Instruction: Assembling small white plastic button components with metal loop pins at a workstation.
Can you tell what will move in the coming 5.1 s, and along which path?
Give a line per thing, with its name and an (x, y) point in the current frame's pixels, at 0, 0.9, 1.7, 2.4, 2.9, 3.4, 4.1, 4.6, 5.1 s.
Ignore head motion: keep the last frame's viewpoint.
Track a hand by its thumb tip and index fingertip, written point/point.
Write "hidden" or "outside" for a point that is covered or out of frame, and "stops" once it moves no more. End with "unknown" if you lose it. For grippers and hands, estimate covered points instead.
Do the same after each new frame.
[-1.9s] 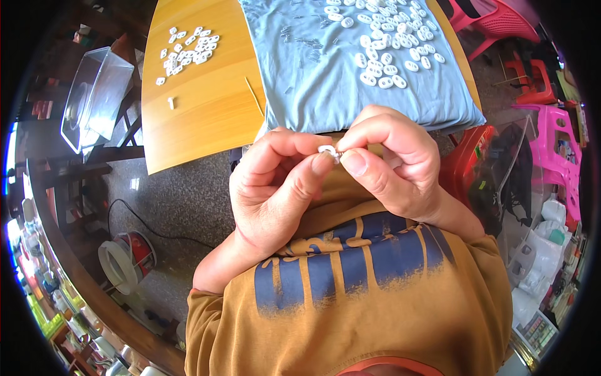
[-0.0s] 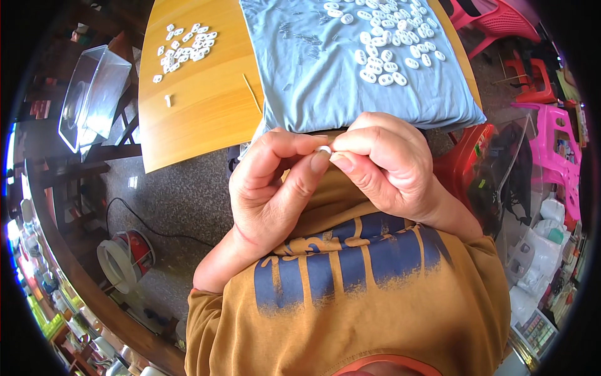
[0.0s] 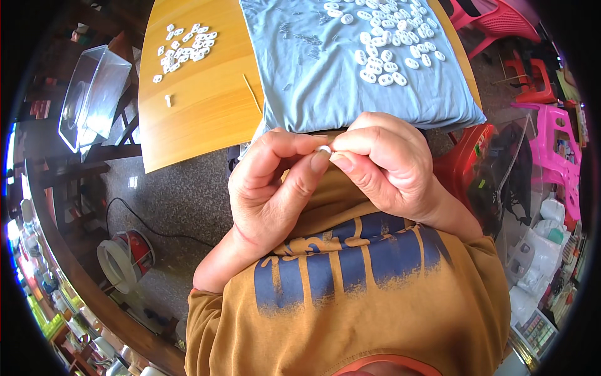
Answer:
small white two-hole plastic insert: (325, 150) (321, 155) (325, 155) (323, 155) (316, 152) (334, 166) (329, 161) (333, 161) (334, 166)
left hand: (321, 162)/(319, 147) (308, 162)/(307, 150) (309, 165)/(310, 151) (318, 164)/(316, 147) (312, 157)/(310, 141) (322, 164)/(327, 150) (317, 158)/(322, 143) (319, 151)/(329, 142) (322, 149)/(334, 146)
right hand: (334, 157)/(344, 150) (340, 158)/(337, 141) (338, 158)/(334, 139) (346, 155)/(342, 141) (346, 155)/(342, 143) (342, 149)/(336, 136) (340, 144)/(331, 130) (344, 145)/(325, 133) (342, 152)/(319, 134)

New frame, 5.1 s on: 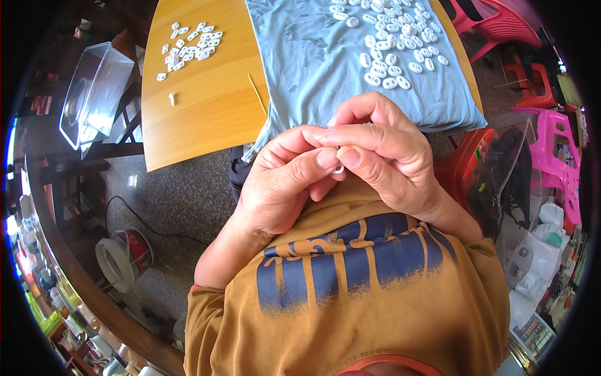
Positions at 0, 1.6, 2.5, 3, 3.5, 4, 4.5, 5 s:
small white two-hole plastic insert: (339, 168) (336, 147) (334, 147) (335, 147) (332, 146) stops
left hand: (328, 151)/(339, 148) (329, 157)/(325, 138) (330, 157)/(323, 139) stops
right hand: (347, 154)/(325, 136) (355, 142)/(349, 136) unknown

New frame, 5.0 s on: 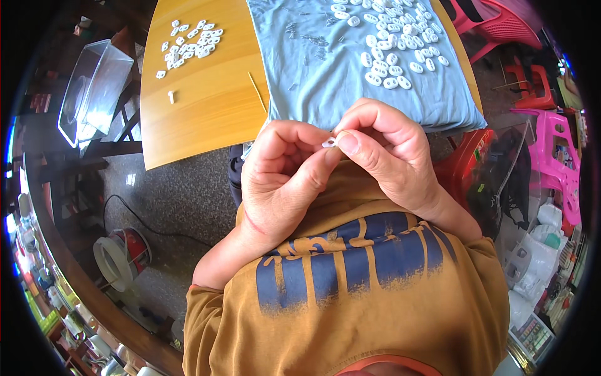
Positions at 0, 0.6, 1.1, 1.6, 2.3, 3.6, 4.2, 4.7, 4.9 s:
left hand: (333, 157)/(322, 140) (331, 154)/(324, 136) (329, 155)/(321, 135) (330, 155)/(325, 134) (325, 150)/(321, 133) (322, 148)/(317, 131) (324, 156)/(319, 133) stops

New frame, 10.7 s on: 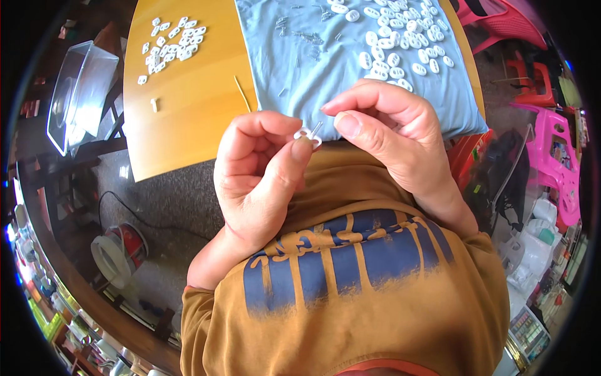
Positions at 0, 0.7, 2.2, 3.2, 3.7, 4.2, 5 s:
small white two-hole plastic insert: (307, 137) (309, 78) outside outside outside outside outside
small metal coil spring: (316, 128) (318, 71) outside outside outside outside hidden
white oval two-hole plastic housing: (352, 16) (352, 16) outside outside outside outside outside
left hand: (301, 147)/(290, 124) (302, 81)/(292, 68) (322, 2)/outside (326, 7)/outside outside (326, 2)/outside (325, 1)/outside
right hand: (345, 121)/(331, 112) (374, 19)/(377, 8) outside outside outside outside outside

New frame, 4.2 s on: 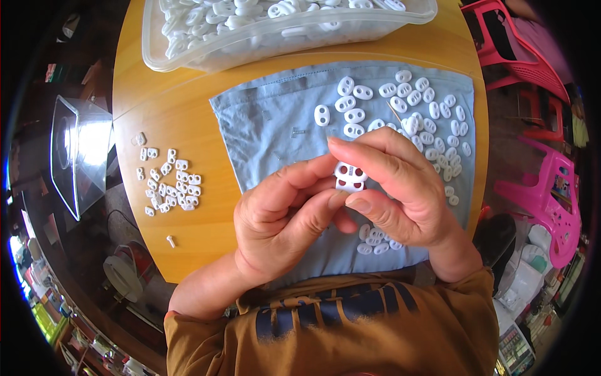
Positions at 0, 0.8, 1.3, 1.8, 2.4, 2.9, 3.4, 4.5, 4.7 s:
small white two-hole plastic insert: (349, 185) (342, 196) hidden hidden hidden hidden hidden hidden hidden
white oval two-hole plastic housing: (351, 172) (344, 193) (343, 185) (339, 181) hidden hidden hidden hidden hidden
small metal coil spring: (346, 214) (346, 214) (346, 214) (346, 214) (346, 214) (346, 214) hidden (333, 207) (356, 200)
left hand: (334, 205)/(336, 152) (333, 211)/(336, 186) (324, 202)/(324, 168) (317, 185)/(321, 160) (279, 148)/(289, 122) (322, 200)/(334, 187) (326, 220)/(338, 208) (323, 211)/(326, 210) (345, 213)/(345, 212)
right hand: (351, 200)/(333, 143) (346, 206)/(330, 165) (341, 202)/(328, 158) (361, 211)/(356, 162) (483, 212)/(447, 163) (456, 164)/(427, 135) (432, 157)/(405, 134) (355, 213)/(350, 204) (364, 203)/(362, 197)

